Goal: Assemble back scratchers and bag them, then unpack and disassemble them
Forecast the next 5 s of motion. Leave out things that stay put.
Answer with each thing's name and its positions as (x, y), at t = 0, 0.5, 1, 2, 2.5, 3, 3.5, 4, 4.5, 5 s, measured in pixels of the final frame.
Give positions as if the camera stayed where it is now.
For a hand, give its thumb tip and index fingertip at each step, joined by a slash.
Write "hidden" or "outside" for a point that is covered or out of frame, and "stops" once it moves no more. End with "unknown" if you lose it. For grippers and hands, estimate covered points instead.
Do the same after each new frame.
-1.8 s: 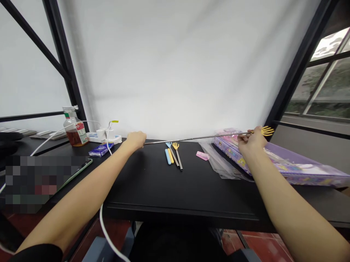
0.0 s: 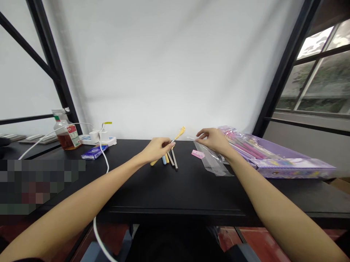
yellow telescopic back scratcher with handle: (170, 145) (168, 140) (178, 131) (187, 147) (190, 143) (188, 141) (167, 137) (164, 137) stops
clear plastic sleeve bag: (209, 154) (178, 149) (163, 141) (151, 144) (150, 141) (149, 142) (154, 135) (157, 133) (165, 140) (163, 137)
left hand: (176, 144)/(172, 151) (174, 135)/(175, 138) (166, 135)/(160, 128) (166, 140)/(160, 131) (166, 139)/(160, 133) (167, 138)/(162, 132) (177, 142)/(174, 131) (172, 145)/(172, 133) (171, 139)/(173, 137) (174, 143)/(171, 139)
right hand: (198, 140)/(196, 138) (169, 151)/(174, 155) (177, 137)/(177, 144) (193, 146)/(195, 151) (195, 143)/(195, 145) (195, 141)/(194, 142) (175, 139)/(182, 139) (181, 152)/(182, 145) (176, 150)/(184, 147) (177, 155)/(180, 154)

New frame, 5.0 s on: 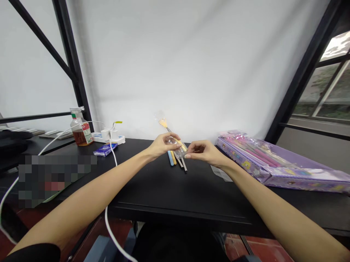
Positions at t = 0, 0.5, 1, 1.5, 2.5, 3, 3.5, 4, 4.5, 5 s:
yellow telescopic back scratcher with handle: (173, 135) (174, 137) (180, 161) (188, 180) stops
clear plastic sleeve bag: (172, 138) (172, 139) (182, 166) (197, 197) stops
left hand: (183, 145)/(180, 140) (184, 147)/(186, 138) (179, 149)/(176, 136) (183, 160)/(184, 149) (173, 151)/(178, 147) stops
right hand: (186, 156)/(188, 156) (184, 154)/(187, 154) (193, 177)/(202, 177) (204, 155)/(204, 153) (201, 156)/(205, 157) (200, 156)/(208, 160) stops

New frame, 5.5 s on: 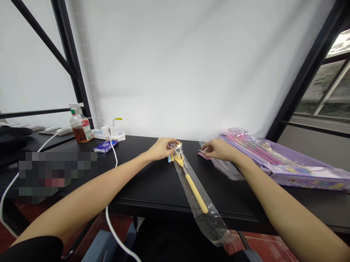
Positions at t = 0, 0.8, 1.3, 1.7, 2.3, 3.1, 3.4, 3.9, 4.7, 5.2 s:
yellow telescopic back scratcher with handle: (188, 178) (189, 179) (189, 179) (191, 180) (193, 183) (190, 177) (195, 170) (188, 158) (183, 148) (202, 142)
clear plastic sleeve bag: (197, 196) (198, 196) (198, 196) (199, 200) (201, 203) (197, 194) (201, 179) (193, 166) (185, 149) (206, 146)
small pink label card: (204, 151) (197, 147) (179, 146) (179, 141) (178, 148) (178, 142) (175, 134) (169, 126) (160, 122) (177, 112)
left hand: (175, 149)/(179, 147) (175, 148)/(177, 144) (180, 136)/(178, 143) (180, 135)/(181, 141) (180, 136)/(182, 135) (180, 139)/(177, 139) (183, 142)/(178, 130) (178, 134)/(170, 122) (175, 131)/(169, 127) (192, 123)/(184, 117)
right hand: (205, 154)/(202, 153) (193, 145)/(200, 146) (185, 148)/(180, 142) (189, 140)/(183, 140) (185, 145)/(177, 144) (180, 160)/(188, 166) (180, 149)/(188, 157) (182, 150)/(189, 157) (183, 150)/(183, 151) (199, 142)/(196, 140)

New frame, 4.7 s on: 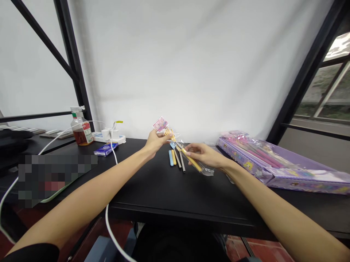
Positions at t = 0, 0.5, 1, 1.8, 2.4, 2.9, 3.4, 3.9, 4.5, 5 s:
yellow telescopic back scratcher with handle: (183, 151) (203, 145) (256, 140) (249, 140) (255, 149) stops
clear plastic sleeve bag: (185, 152) (207, 149) (258, 142) (252, 142) (258, 150) stops
small pink label card: (160, 124) (177, 115) (235, 123) (233, 133) stops
metal telescopic rod with yellow claw: (182, 159) (182, 159) (182, 159) (182, 159) (182, 159) (184, 159) (194, 162) (194, 162) (201, 135) (201, 135)
yellow handle grip: (174, 158) (174, 158) (174, 158) (174, 158) (174, 158) (176, 161) (169, 161) (166, 150) (173, 145) (174, 145)
light blue handle grip: (171, 158) (171, 158) (171, 158) (171, 158) (171, 158) (171, 158) (167, 162) (160, 161) (175, 161) (175, 161)
left hand: (175, 134)/(169, 130) (192, 126)/(184, 120) (241, 151)/(231, 135) (244, 162)/(241, 150) (177, 148)/(178, 150) (174, 157)/(175, 157) (174, 154)/(170, 156) (164, 154)/(168, 151) (179, 146)/(180, 147) (180, 144)/(181, 146)
right hand: (183, 153)/(183, 154) (200, 145)/(197, 143) (256, 141)/(257, 133) (249, 141)/(247, 141) (192, 145)/(191, 146) (184, 159)/(182, 160) (193, 165)/(189, 159) (192, 164)/(188, 154) (194, 135)/(200, 134) (195, 135)/(200, 134)

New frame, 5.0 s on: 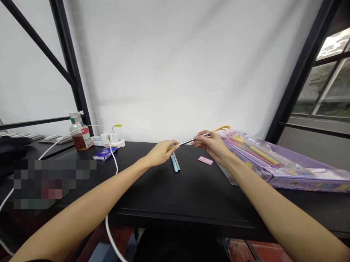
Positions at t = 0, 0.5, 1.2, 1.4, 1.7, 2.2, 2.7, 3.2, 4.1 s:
metal telescopic rod with yellow claw: (200, 137) (201, 141) (196, 140) (192, 138) (193, 145) (188, 146) (189, 148) (184, 146) (193, 134)
yellow handle grip: (173, 147) (171, 147) (175, 144) (170, 143) (169, 145) (167, 147) (170, 148) (171, 146) (141, 147)
left hand: (179, 146)/(180, 148) (179, 147)/(175, 154) (180, 148)/(181, 146) (174, 146)/(175, 146) (176, 148)/(176, 146) (168, 128)/(175, 139) (175, 134)/(178, 143) (176, 150)/(179, 146) (169, 141)/(167, 142)
right hand: (193, 137)/(199, 135) (196, 141)/(201, 143) (194, 138)/(196, 139) (203, 134)/(206, 133) (202, 147)/(204, 148) (193, 151)/(195, 153) (192, 150)/(193, 152) (188, 151)/(194, 155) (212, 120)/(208, 129)

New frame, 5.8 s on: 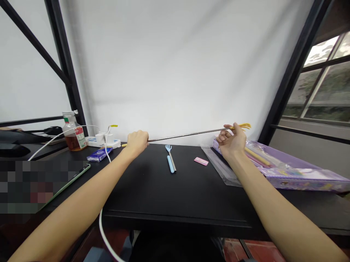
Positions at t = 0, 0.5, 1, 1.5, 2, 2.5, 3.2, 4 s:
metal telescopic rod with yellow claw: (190, 135) (187, 132) (192, 133) (193, 132) (177, 146) (177, 147) (187, 135) (177, 136)
yellow handle grip: (125, 145) (124, 145) (124, 145) (131, 145) (140, 146) (145, 149) hidden hidden
left hand: (147, 144)/(145, 142) (144, 143)/(143, 140) (143, 143)/(143, 141) (154, 140)/(151, 141) (173, 150)/(167, 151) (177, 150)/(173, 152) (140, 138)/(139, 138) (155, 141)/(154, 141)
right hand: (233, 122)/(227, 127) (232, 121)/(227, 123) (243, 122)/(239, 124) (232, 123)/(234, 125) (184, 148)/(188, 151) (179, 148)/(184, 151) (245, 123)/(248, 131) unknown

